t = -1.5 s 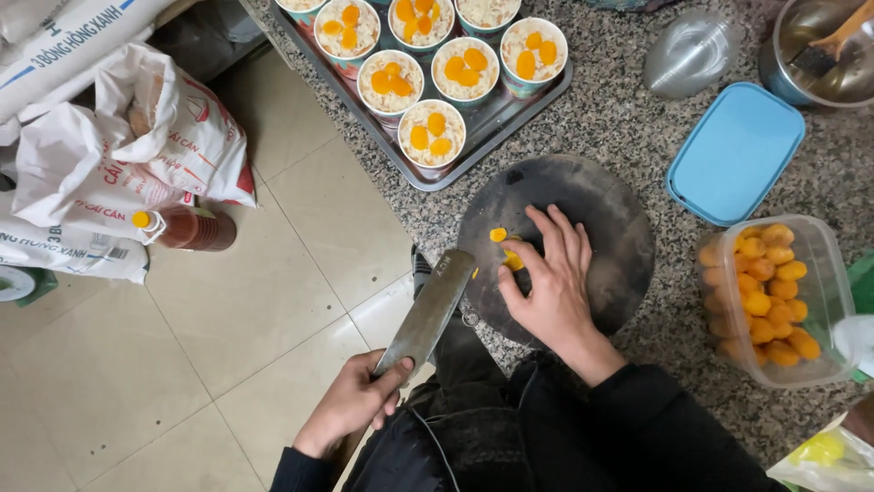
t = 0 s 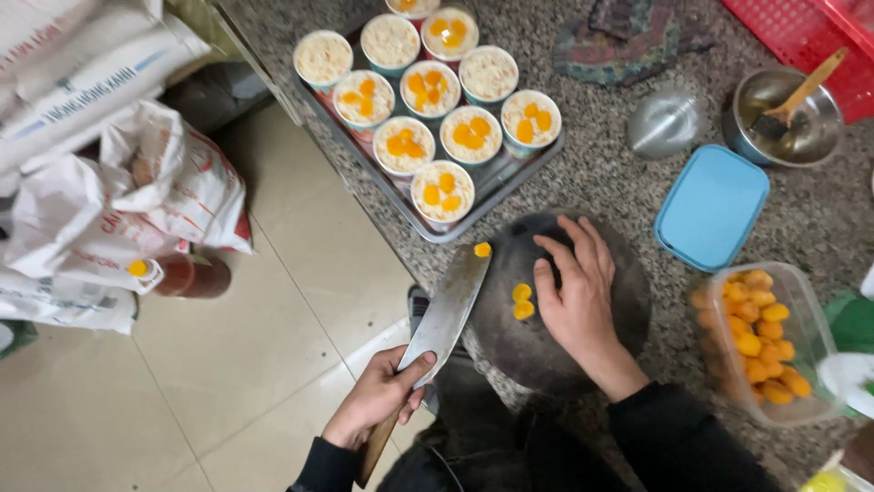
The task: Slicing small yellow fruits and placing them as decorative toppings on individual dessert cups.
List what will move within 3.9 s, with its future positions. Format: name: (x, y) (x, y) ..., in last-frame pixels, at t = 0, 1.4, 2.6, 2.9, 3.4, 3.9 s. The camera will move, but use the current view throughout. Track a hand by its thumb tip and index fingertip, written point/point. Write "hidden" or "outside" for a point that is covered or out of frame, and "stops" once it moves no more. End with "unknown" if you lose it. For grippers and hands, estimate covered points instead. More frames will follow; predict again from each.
cleaver with wooden handle: (444, 317) (435, 91) (427, 234) (435, 320) (464, 328) (470, 327)
small yellow fruit slice: (482, 250) (484, 60) stops
left hand: (434, 353)/(425, 377) (424, 112)/(420, 132) (404, 271)/(387, 294) (411, 360)/(403, 380) (444, 368)/(439, 382) (452, 370)/(444, 385)
right hand: (543, 262)/(538, 241) (469, 64)/(476, 59) (558, 214)/(562, 202) (540, 313)/(543, 295) (534, 322)/(534, 297) (532, 324)/(530, 307)

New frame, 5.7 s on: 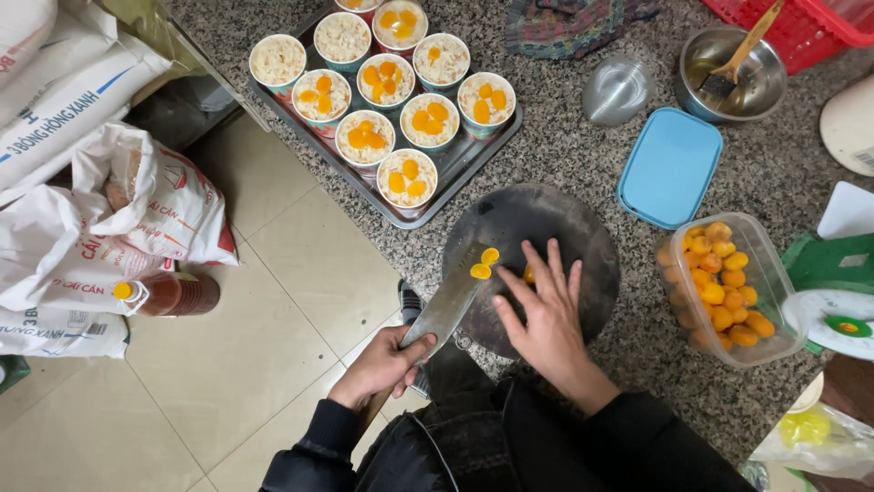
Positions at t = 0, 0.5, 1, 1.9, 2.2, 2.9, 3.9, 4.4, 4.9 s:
cleaver with wooden handle: (445, 303) (429, 180) (416, 90) (385, 93) (378, 100) (373, 113) (372, 121) (361, 129) (353, 209)
yellow fruit slice: (490, 256) (466, 124) (452, 48) stops
yellow fruit slice: (481, 271) (460, 140) (450, 61) stops
left hand: (431, 340)/(429, 359) (416, 220)/(420, 241) (420, 120)/(414, 144) (374, 139)/(374, 159) (367, 149)/(368, 170) (364, 161)/(365, 180) (365, 168)/(366, 187) (352, 184)/(347, 205) (347, 268)/(345, 293)
right hand: (497, 299)/(499, 275) (474, 152)/(490, 112) (428, 78)/(436, 52) (469, 63)/(472, 64) (459, 62)/(464, 66) (462, 54)/(467, 65) (476, 48)/(478, 59) (562, 69)/(566, 74) (584, 169)/(592, 138)

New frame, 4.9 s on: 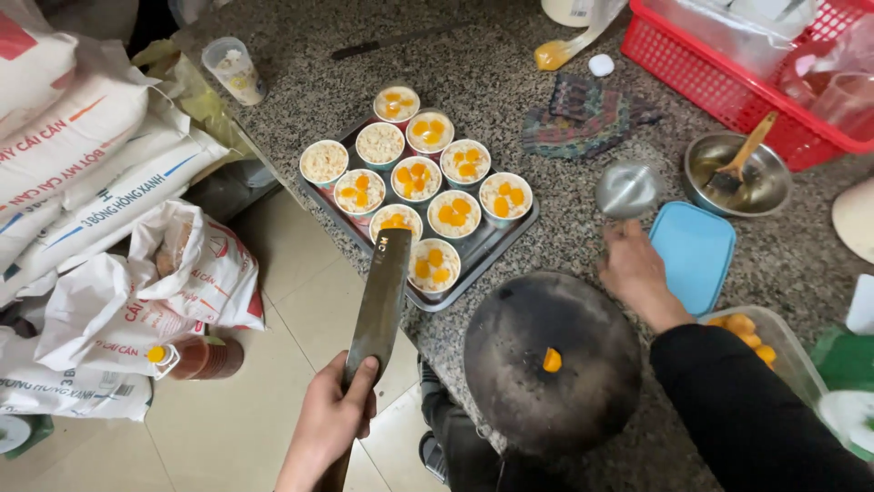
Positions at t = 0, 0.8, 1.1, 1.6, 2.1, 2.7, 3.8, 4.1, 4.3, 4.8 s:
cleaver with wooden handle: (381, 303) (472, 358) (501, 348) (538, 379) (537, 379) (537, 379) (536, 375) (535, 372) (534, 368) (498, 345)
yellow fruit slice: hidden hidden hidden hidden hidden hidden (539, 358) (541, 356) (541, 351) (519, 334)
left hand: (372, 360)/(369, 385) (461, 415)/(450, 439) (484, 405)/(478, 409) (494, 442)/(494, 432) (488, 447)/(493, 431) (488, 447)/(490, 437) (473, 440)/(490, 441) (483, 428)/(495, 429) (483, 429)/(493, 414) (488, 388)/(490, 412)
right hand: (600, 261)/(605, 232) (540, 375)/(553, 348) (551, 366)/(558, 358) (552, 360)/(552, 360) stops

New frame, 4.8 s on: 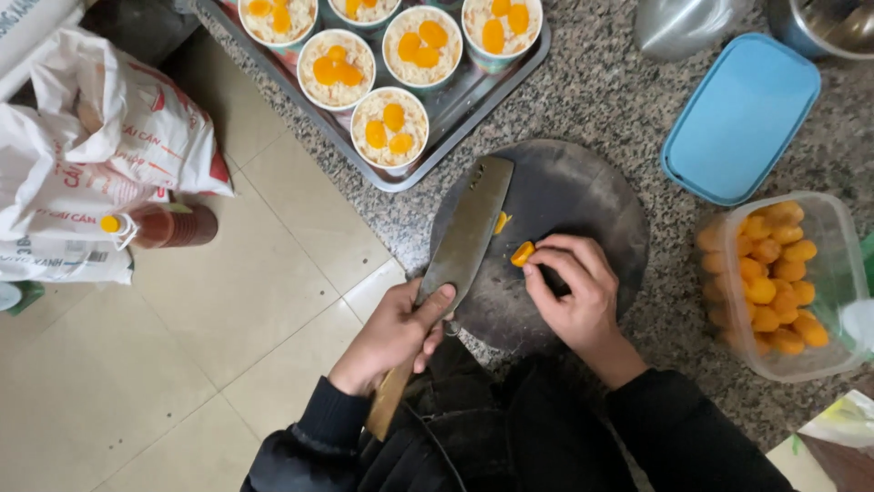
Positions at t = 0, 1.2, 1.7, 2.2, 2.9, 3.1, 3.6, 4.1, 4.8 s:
cleaver with wooden handle: (466, 235) (510, 279) (510, 280) (510, 277) (513, 265) (517, 258) (495, 219) (480, 205) (512, 278)
yellow fruit slice: hidden hidden hidden hidden (522, 249) (527, 241) hidden hidden (509, 205)
left hand: (449, 288)/(451, 313) (430, 349)/(445, 337) (429, 351)/(447, 340) (424, 347)/(445, 349) (440, 328)/(454, 328) (448, 319)/(459, 311) (470, 277)/(471, 299) (460, 273)/(458, 300) (441, 342)/(447, 338)

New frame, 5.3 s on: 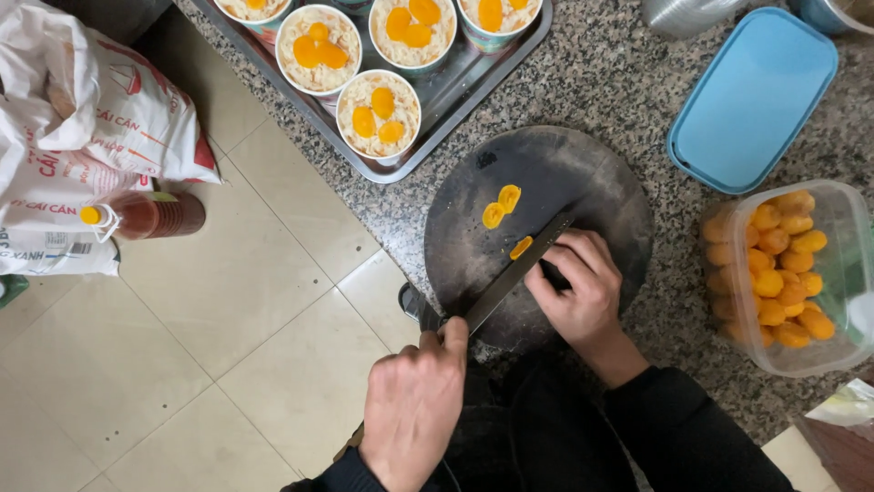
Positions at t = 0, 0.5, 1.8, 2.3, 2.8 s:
cleaver with wooden handle: (512, 276) (512, 275) (484, 275) (470, 300) (400, 326)
small yellow fruit chunk: (522, 247) (523, 248) (544, 248) (566, 239) (566, 239)
left hand: (428, 346)/(445, 338) (427, 347)/(446, 353) (453, 340)/(445, 344) (439, 344)/(431, 370) (368, 381)/(372, 396)
right hand: (540, 252)/(538, 253) (537, 251)/(537, 253) (538, 257)/(564, 248) (563, 256)/(589, 222) (523, 313)/(520, 296)

